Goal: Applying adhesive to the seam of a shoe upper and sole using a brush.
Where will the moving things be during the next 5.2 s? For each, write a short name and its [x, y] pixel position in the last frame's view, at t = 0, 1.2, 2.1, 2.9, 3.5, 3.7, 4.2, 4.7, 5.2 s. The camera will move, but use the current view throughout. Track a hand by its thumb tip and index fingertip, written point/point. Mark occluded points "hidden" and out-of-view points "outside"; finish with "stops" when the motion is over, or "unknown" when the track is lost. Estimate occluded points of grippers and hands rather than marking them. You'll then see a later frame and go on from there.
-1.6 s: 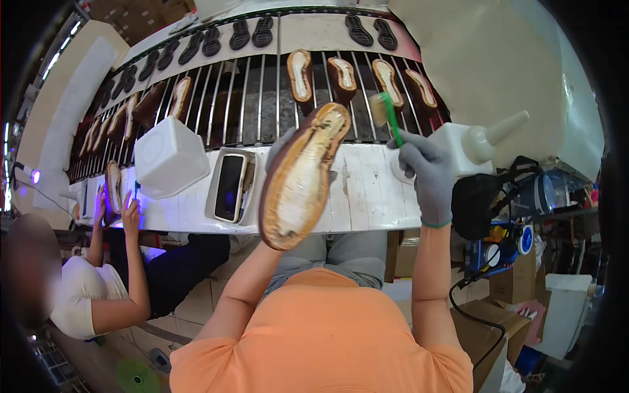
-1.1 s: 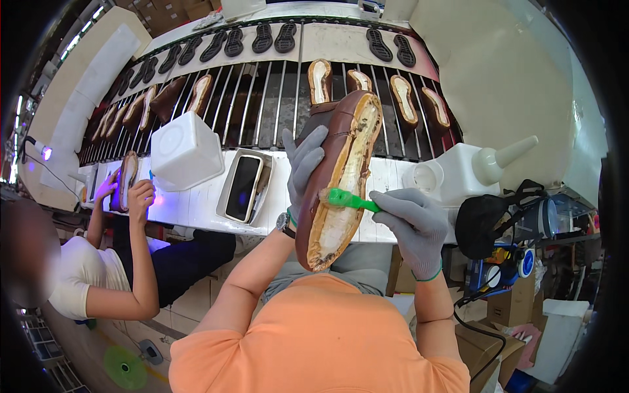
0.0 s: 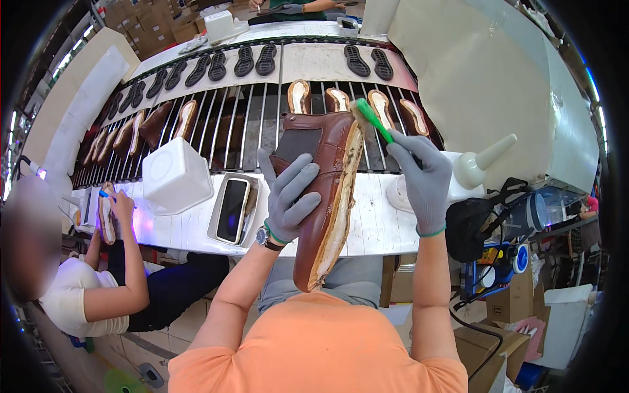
brown leather ankle boot: [324, 192] [330, 212] [327, 222] [329, 214] [329, 216] [333, 215] [305, 201] [287, 218] [286, 201]
green toothbrush: [377, 123] [340, 243] [338, 225] [340, 175] [342, 206] [355, 182] [419, 201] [411, 202] [411, 189]
left hand: [324, 202]/[318, 196] [335, 202]/[330, 170] [333, 247]/[336, 200] [313, 242]/[333, 219] [314, 243]/[334, 223] [318, 242]/[335, 219] [286, 202]/[296, 195] [277, 204]/[293, 206] [272, 187]/[288, 178]
right hand: [395, 149]/[393, 133] [363, 250]/[355, 231] [362, 232]/[355, 216] [364, 182]/[359, 169] [365, 204]/[359, 193] [372, 195]/[368, 185] [423, 214]/[426, 207] [416, 214]/[417, 212] [413, 200]/[406, 193]

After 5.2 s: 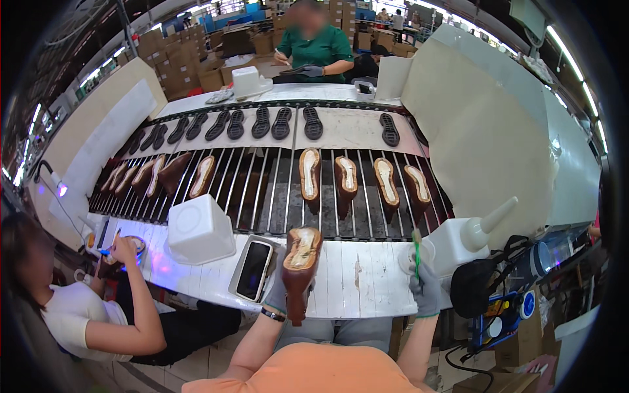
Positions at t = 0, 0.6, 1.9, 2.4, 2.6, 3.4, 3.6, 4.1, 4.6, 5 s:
brown leather ankle boot: [301, 267] [336, 264] [343, 280] [340, 276] [339, 275] [336, 274] [338, 278] [345, 298] [350, 313] [352, 311]
green toothbrush: [418, 255] [358, 205] [379, 229] [381, 289] [379, 285] [380, 291] [382, 297] [383, 290] [380, 284] [375, 271]
left hand: [288, 254]/[304, 246] [320, 246]/[336, 236] [347, 287]/[339, 234] [341, 273]/[333, 232] [338, 269]/[333, 230] [330, 253]/[330, 230] [333, 251]/[337, 238] [349, 262]/[366, 270] [386, 316]/[388, 301] [388, 318]/[389, 308]
right hand: [419, 266]/[412, 259] [377, 218]/[373, 213] [400, 234]/[393, 227] [402, 286]/[393, 275] [401, 281]/[393, 271] [401, 289]/[392, 278] [403, 294]/[394, 283] [401, 288]/[391, 278] [396, 284]/[384, 270] [395, 271]/[387, 259]

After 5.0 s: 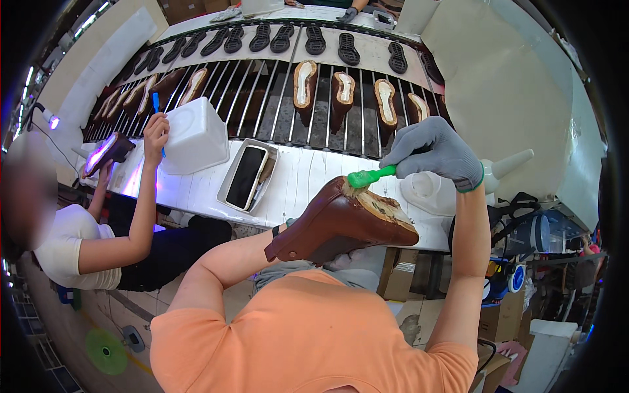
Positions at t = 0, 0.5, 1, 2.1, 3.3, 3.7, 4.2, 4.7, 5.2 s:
brown leather ankle boot: [344, 221] [346, 227] [326, 208] [299, 184] [299, 184] [299, 184] [299, 184] [315, 179] [259, 84]
green toothbrush: [375, 175] [400, 207] [348, 132] [401, 170] [391, 180] [388, 177] [394, 184] [395, 190] [398, 207]
left hand: [385, 235]/[387, 225] [388, 235]/[386, 234] [362, 199]/[370, 208] unknown
right hand: [399, 179]/[391, 163] [416, 193]/[403, 183] [384, 137]/[378, 127] [402, 180]/[394, 174] [396, 189]/[387, 184] [394, 188]/[385, 185] [395, 193]/[388, 189] [397, 197]/[389, 193] [398, 214]/[390, 209]

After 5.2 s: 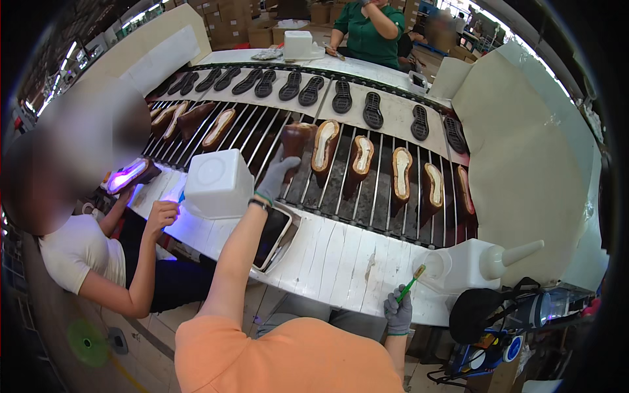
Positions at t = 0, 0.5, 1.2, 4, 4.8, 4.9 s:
green toothbrush: [409, 286] [408, 287] [426, 273] [417, 282] stops
left hand: [298, 159]/[296, 145] [289, 168]/[277, 164] [260, 123]/[255, 101] [107, 372]/[65, 352] [339, 261]/[343, 255] [340, 260]/[344, 253]
right hand: [408, 292]/[401, 287] [408, 294]/[400, 291] [415, 279]/[417, 271] unknown

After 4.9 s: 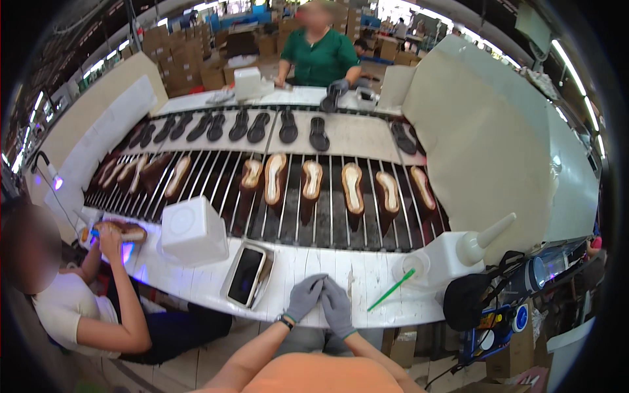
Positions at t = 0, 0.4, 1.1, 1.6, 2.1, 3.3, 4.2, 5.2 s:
green toothbrush: [391, 290] [391, 290] [391, 290] [391, 290] [399, 291] [417, 281] [345, 309] [352, 287]
brown leather ankle boot: [311, 188] [311, 188] [314, 182] [326, 284] [300, 299] [313, 311] [328, 313] [326, 312]
left hand: [320, 282]/[324, 275] [322, 283]/[326, 277] [324, 284]/[326, 272] [331, 291]/[324, 274] [319, 309]/[302, 289] [328, 319]/[318, 294] [311, 313]/[332, 307] [312, 304]/[330, 302]
right hand: [325, 296]/[328, 280] [324, 231]/[332, 223] [319, 186]/[328, 182] [374, 293]/[377, 277] [391, 293]/[393, 289] [422, 287]/[416, 283] [359, 318]/[359, 308] [365, 299]/[365, 296]

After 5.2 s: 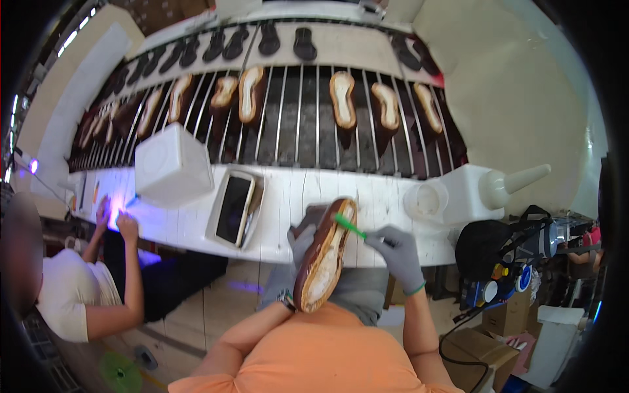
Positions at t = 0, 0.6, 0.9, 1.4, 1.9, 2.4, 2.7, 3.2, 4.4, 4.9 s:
green toothbrush: [355, 229] [371, 226] [425, 228] [422, 229] [438, 225] [419, 223] [426, 224] stops
brown leather ankle boot: [323, 255] [297, 226] [282, 220] [286, 225] stops
left hand: [307, 245]/[329, 242] [313, 231]/[296, 205] [309, 233]/[298, 212] [314, 233]/[303, 211] [310, 233]/[303, 212] [315, 235]/[304, 213] stops
right hand: [370, 241]/[369, 237] [376, 230]/[362, 234] [426, 232]/[416, 230] [422, 238]/[412, 242] [431, 234]/[422, 235] [416, 234]/[412, 235] [421, 235]/[415, 235] stops

